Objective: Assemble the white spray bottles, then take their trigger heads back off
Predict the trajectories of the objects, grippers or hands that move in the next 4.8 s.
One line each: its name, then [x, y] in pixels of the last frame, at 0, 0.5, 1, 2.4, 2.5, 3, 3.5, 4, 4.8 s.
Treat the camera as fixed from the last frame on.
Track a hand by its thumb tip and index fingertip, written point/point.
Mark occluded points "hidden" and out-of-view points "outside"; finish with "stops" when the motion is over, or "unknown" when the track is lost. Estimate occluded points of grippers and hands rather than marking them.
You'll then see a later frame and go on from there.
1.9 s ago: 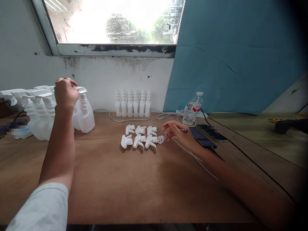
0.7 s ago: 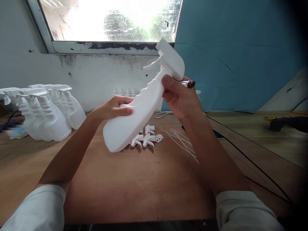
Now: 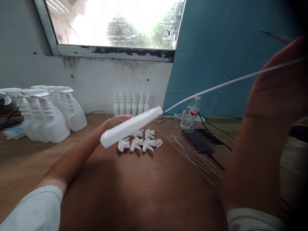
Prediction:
clear-handled screwdriver: [197, 96] [233, 109] [206, 124] [187, 144] [176, 156] [166, 171] [163, 162] [163, 159] [164, 189]
white plastic bottle body: [130, 128] [105, 101] [111, 106] stops
white trigger spray head: [207, 92] [200, 94] [180, 118] [134, 161] [134, 162] [136, 166] [133, 166] stops
thin white dip tube: hidden [199, 138] hidden [192, 170] [189, 168] stops
left hand: [133, 116]/[134, 126] [107, 99]/[102, 98] [114, 105]/[109, 104] [140, 145]/[138, 152] [141, 146]/[137, 152] [143, 149]/[140, 155] [142, 148]/[138, 156] [141, 147]/[137, 155] [142, 148]/[138, 158]

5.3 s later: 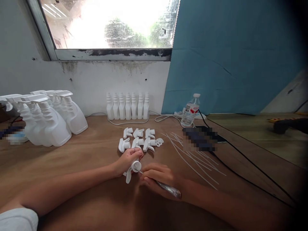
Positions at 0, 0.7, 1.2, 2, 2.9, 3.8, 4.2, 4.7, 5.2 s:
clear-handled screwdriver: [165, 187] [165, 176] [163, 186] [168, 179] [166, 185] [170, 174] [171, 169] [175, 140] [176, 140]
white trigger spray head: [133, 169] [133, 167] [132, 167] [136, 171] [133, 168] [133, 166] [135, 164] [145, 166] [119, 126]
small white gasket ring: hidden hidden hidden hidden [137, 164] [136, 162] [149, 145] [160, 140] [160, 141]
left hand: [144, 151]/[139, 159] [143, 150]/[138, 158] [141, 149]/[137, 159] [146, 154]/[140, 162] [143, 149]/[137, 159] [142, 148]/[139, 157] [140, 146]/[141, 154] [149, 172]/[151, 156] [123, 126]/[122, 121]
right hand: [148, 180]/[143, 183] [148, 171]/[142, 179] [147, 181]/[140, 183] [153, 177]/[149, 181] [150, 177]/[142, 180] [147, 177]/[138, 172] [158, 156]/[148, 149] [166, 136]/[161, 137] [165, 137]/[160, 138]

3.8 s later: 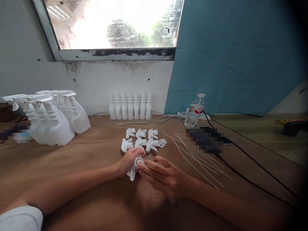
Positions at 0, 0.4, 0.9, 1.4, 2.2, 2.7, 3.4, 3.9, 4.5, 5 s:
clear-handled screwdriver: [174, 175] [176, 170] [179, 140] [180, 141] [179, 142] [179, 143] [183, 135] [168, 104] [193, 91] [187, 95]
white trigger spray head: [136, 166] [138, 164] [149, 167] [122, 126] [120, 133] stops
white plastic bottle body: [80, 119] [80, 119] [80, 119] [80, 119] [80, 119] [81, 120] [100, 113] [140, 143] [145, 131] [141, 131]
white trigger spray head: [68, 95] [68, 95] [68, 95] [68, 95] [68, 95] [70, 94] [93, 82] [144, 98] [172, 86] [172, 91]
small white gasket ring: [140, 162] [153, 146] [163, 140] [163, 141] [162, 142] [162, 142] [162, 142] hidden hidden hidden
left hand: [145, 148]/[142, 157] [143, 146]/[144, 154] [152, 173]/[154, 157] [126, 125]/[124, 121] [113, 107]/[111, 103] [76, 95]/[72, 91] [92, 81]/[90, 73] [144, 98]/[140, 93] [155, 126]/[153, 120] [150, 128]/[150, 125]
right hand: [151, 178]/[141, 173] [162, 157]/[152, 150] [169, 136]/[164, 137] [168, 137]/[163, 138] [169, 138]/[164, 139] [167, 139]/[163, 140] [174, 126]/[168, 125] [145, 107]/[147, 101] [168, 92]/[174, 94] [163, 102]/[173, 100]

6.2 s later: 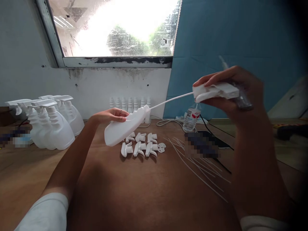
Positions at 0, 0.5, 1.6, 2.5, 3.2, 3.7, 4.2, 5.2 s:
clear-handled screwdriver: [238, 92] [268, 80] hidden [180, 102] [172, 108] [172, 111] [173, 126] [175, 163]
white plastic bottle body: [124, 128] [143, 112] [142, 117] stops
white trigger spray head: [214, 92] [239, 81] hidden [167, 103] [155, 103] [147, 102] [146, 123] [143, 167]
thin white dip tube: [171, 99] [186, 90] hidden hidden hidden hidden [199, 157] hidden
left hand: [127, 121]/[133, 119] [142, 109]/[140, 106] [138, 105]/[136, 102] [163, 107]/[167, 97] [162, 100]/[155, 97] [152, 97]/[145, 96] unknown
right hand: [196, 103]/[208, 88] [220, 90]/[234, 77] unknown

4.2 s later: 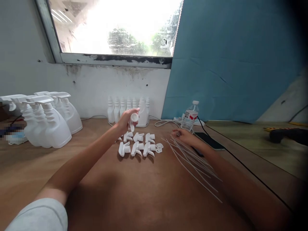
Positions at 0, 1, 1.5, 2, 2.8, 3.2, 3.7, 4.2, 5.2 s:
clear-handled screwdriver: [171, 127] [172, 163] [169, 184] [168, 162] [168, 169] [164, 180] [173, 191] [175, 144] [177, 145]
white trigger spray head: [144, 123] [140, 167] [141, 167] [142, 168] [137, 168] [137, 167] [138, 168] [141, 173] [113, 149]
small white gasket ring: hidden hidden hidden hidden [140, 164] [139, 162] [141, 164] [159, 145] [159, 146]
right hand: [169, 134]/[172, 134] [154, 164]/[159, 164] [165, 181]/[163, 181] [155, 166]/[161, 167] [153, 170]/[159, 170] [152, 174]/[152, 176] [154, 176]/[145, 174] [163, 140]/[159, 142] [164, 139]/[160, 143]

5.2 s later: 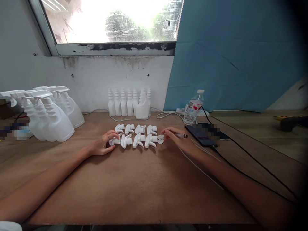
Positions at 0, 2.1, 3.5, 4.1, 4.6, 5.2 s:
clear-handled screwdriver: [179, 135] [179, 136] [178, 136] [181, 133] [182, 129] [185, 130]
bunch of white spray bottles: [50, 117] [64, 118] [77, 116] [79, 115] [81, 114] [82, 117]
left hand: [115, 146]/[119, 141] [46, 125]/[55, 124] [44, 122]/[46, 124] [44, 113]/[57, 113] [46, 110]/[61, 109] [53, 113]/[66, 111]
right hand: [166, 130]/[162, 134] [165, 132]/[162, 136] [165, 132]/[162, 137] [167, 128]/[165, 132] [168, 124]/[168, 129] [169, 123]/[168, 129]

